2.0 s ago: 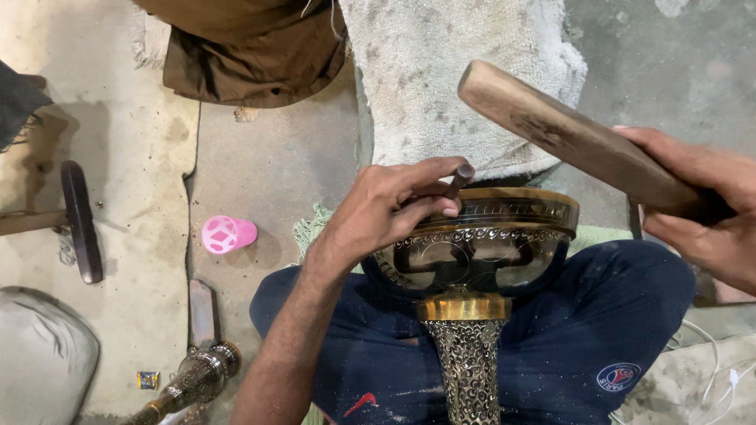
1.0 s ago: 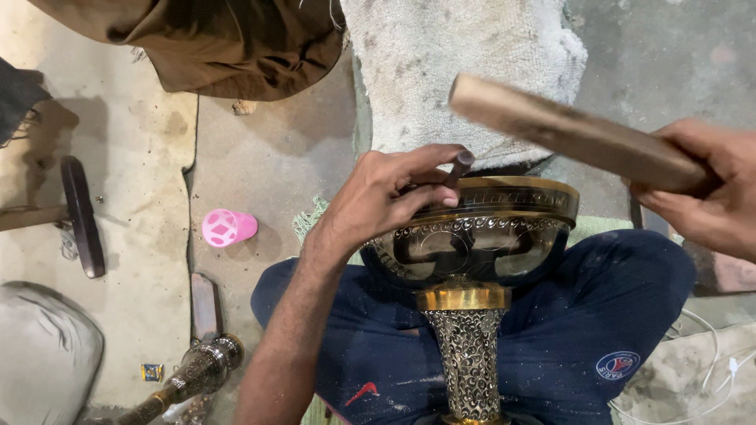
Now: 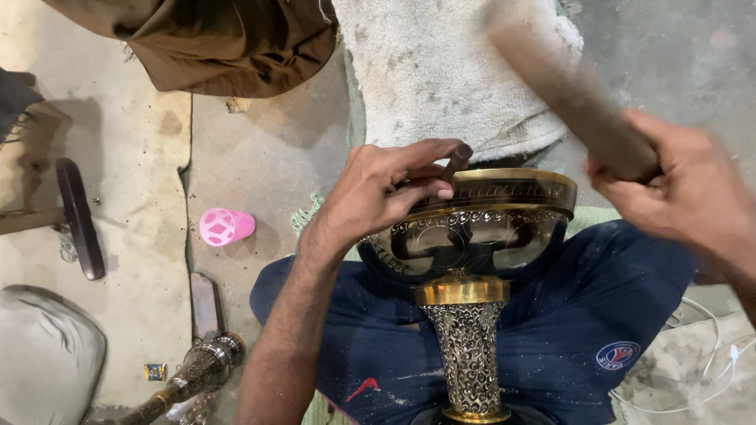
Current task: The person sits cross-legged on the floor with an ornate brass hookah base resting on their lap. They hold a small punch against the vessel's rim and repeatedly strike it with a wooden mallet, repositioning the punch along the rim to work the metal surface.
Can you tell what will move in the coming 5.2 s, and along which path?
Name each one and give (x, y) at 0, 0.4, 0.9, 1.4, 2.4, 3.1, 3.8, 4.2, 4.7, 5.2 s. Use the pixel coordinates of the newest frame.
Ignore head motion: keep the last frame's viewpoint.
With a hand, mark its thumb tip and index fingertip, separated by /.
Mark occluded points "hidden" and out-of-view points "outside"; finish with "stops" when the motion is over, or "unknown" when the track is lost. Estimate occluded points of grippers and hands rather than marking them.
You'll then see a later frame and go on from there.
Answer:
flat wooden mallet stick: (573, 97) (539, 142) (560, 135) (539, 115) (537, 125) (533, 138) (559, 116) (563, 116) (533, 129) (529, 143)
left hand: (444, 184)/(456, 152) (446, 186)/(456, 154) (447, 186)/(454, 157) (449, 180)/(456, 144) (449, 185)/(451, 154) (450, 182)/(461, 146) (461, 180)/(470, 140) (456, 179)/(460, 147) (457, 181)/(465, 144) (459, 186)/(466, 157)
right hand: (596, 179)/(592, 159) (607, 167)/(597, 138) (622, 170)/(617, 146) (597, 179)/(600, 144) (589, 176)/(576, 118) (598, 177)/(570, 126) (600, 186)/(597, 106) (596, 203)/(589, 134) (572, 178)/(570, 120) (584, 181)/(590, 116)

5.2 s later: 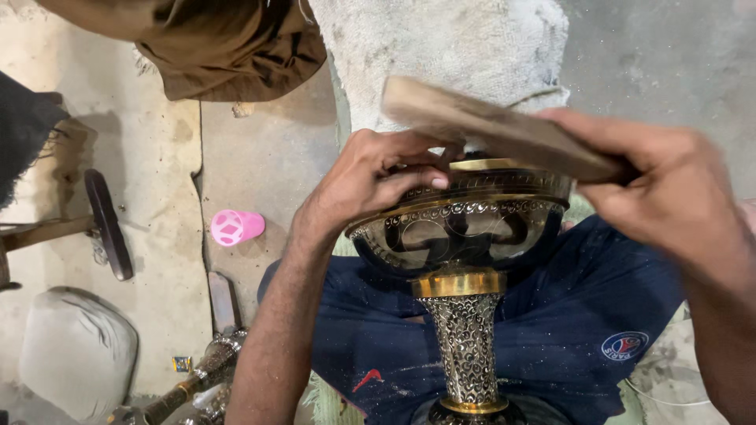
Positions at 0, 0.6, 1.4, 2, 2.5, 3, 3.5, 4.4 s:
flat wooden mallet stick: (508, 133) (531, 130) (526, 113) (553, 98) (535, 129) (556, 104) (563, 98) (526, 129)
small metal punch: (449, 156) (447, 146) (454, 147) (456, 149) (454, 150) (461, 139) (465, 143) (462, 148)
left hand: (442, 180)/(449, 150) (447, 172)/(453, 137) (448, 173)/(452, 133) (449, 176)/(456, 140) (452, 172)/(459, 137) (462, 170)/(470, 128) stops
right hand: (566, 170)/(567, 102) (599, 185)/(582, 118) (578, 167)/(569, 100) (588, 161)/(584, 107) (609, 168)/(591, 116) (608, 174)/(602, 108) (595, 175)/(603, 107) (600, 168)/(584, 109)

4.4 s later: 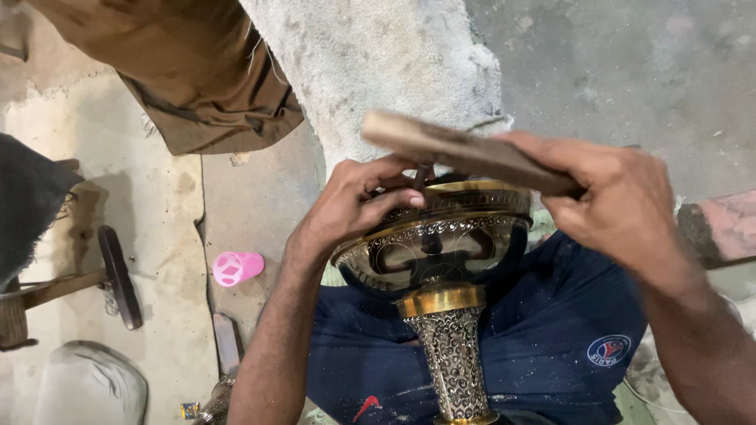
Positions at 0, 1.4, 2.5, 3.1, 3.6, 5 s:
flat wooden mallet stick: (472, 156) (625, 168) (532, 164) (514, 153) (499, 161) (522, 143)
small metal punch: (421, 177) (406, 166) (425, 172) (438, 173) (437, 176) (440, 166)
left hand: (420, 197)/(424, 163) (410, 195)/(412, 154) (426, 195)/(431, 158) (432, 195)/(441, 157) (432, 197)/(438, 168) (437, 194)/(449, 155)
right hand: (541, 183)/(517, 134) (591, 256)/(598, 233) (594, 219)/(562, 156) (561, 198)/(548, 136) (560, 209)/(557, 145) (577, 205)/(568, 149)

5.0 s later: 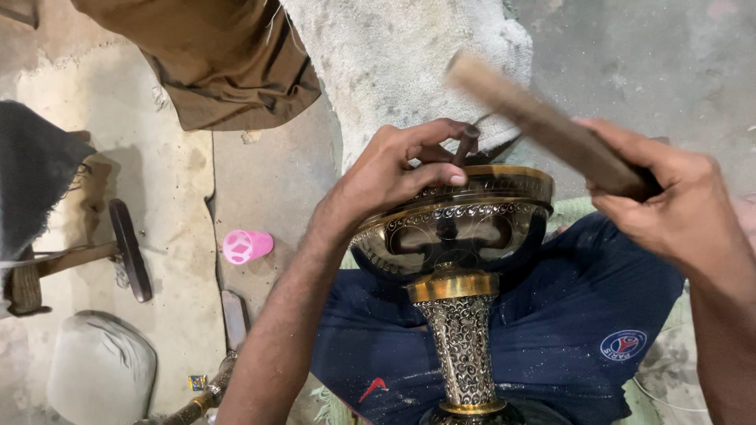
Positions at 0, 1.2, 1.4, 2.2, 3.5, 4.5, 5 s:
flat wooden mallet stick: (549, 128) (585, 116) (595, 111) (582, 118) (582, 151) (603, 108) (621, 117)
small metal punch: (464, 148) (477, 153) (477, 150) (482, 140) (491, 148) (502, 142) (503, 142)
left hand: (460, 177)/(474, 136) (468, 178)/(480, 139) (466, 178)/(478, 142) (477, 170)/(491, 125) (480, 174)/(498, 129) (491, 169)/(507, 121) (493, 169)/(507, 124)
right hand: (603, 194)/(599, 135) (592, 195)/(595, 132) (601, 197)/(603, 133) (601, 200)/(609, 130) (608, 199)/(618, 146) (602, 206)/(619, 157) (600, 211)/(614, 161)

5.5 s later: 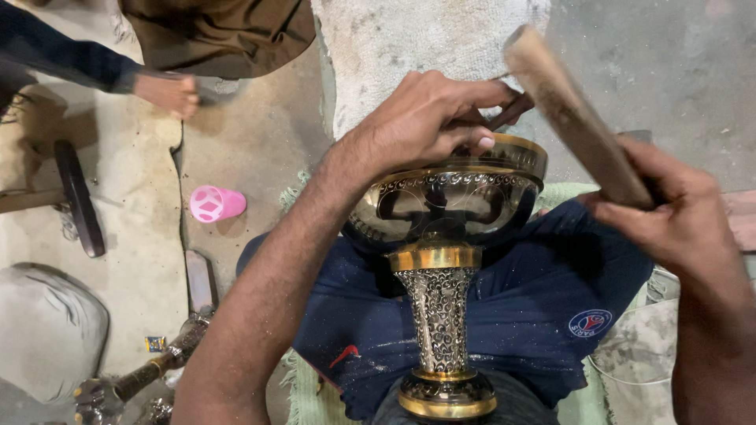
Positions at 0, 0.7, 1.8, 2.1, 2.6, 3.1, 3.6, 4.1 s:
flat wooden mallet stick: (579, 120) (590, 121) (652, 148) (655, 156) (660, 135) (651, 131) (613, 117) (623, 97)
small metal punch: (509, 114) (507, 108) hidden hidden hidden hidden (511, 104) (514, 100)
right hand: (588, 198)/(607, 137) (602, 204)/(621, 143) (602, 211)/(621, 201) (608, 187)/(619, 176) (614, 173)/(626, 172) (613, 168)/(620, 154) (615, 159)/(615, 145) (613, 162)/(621, 155)

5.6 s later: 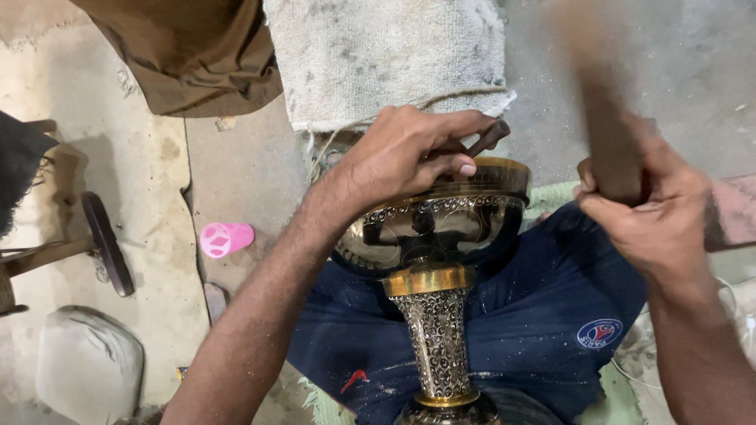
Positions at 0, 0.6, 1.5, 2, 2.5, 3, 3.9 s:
flat wooden mallet stick: (600, 106) (613, 90) (565, 119) (576, 123) (602, 110) (629, 113) (636, 97)
small metal punch: (487, 141) (488, 142) (498, 139) (498, 136) (497, 138) (498, 141) (504, 133)
left hand: (475, 167)/(493, 123) (476, 166)/(489, 135) (485, 162)/(503, 122) (486, 161)/(501, 123) (486, 162)/(502, 124) (484, 163)/(502, 129) (496, 162)/(507, 119)
right hand: (578, 198)/(599, 122) (586, 195)/(598, 131) (579, 198)/(606, 120) (585, 201)/(602, 143) (580, 201)/(599, 142) (593, 202)/(611, 133) (587, 203)/(609, 143)

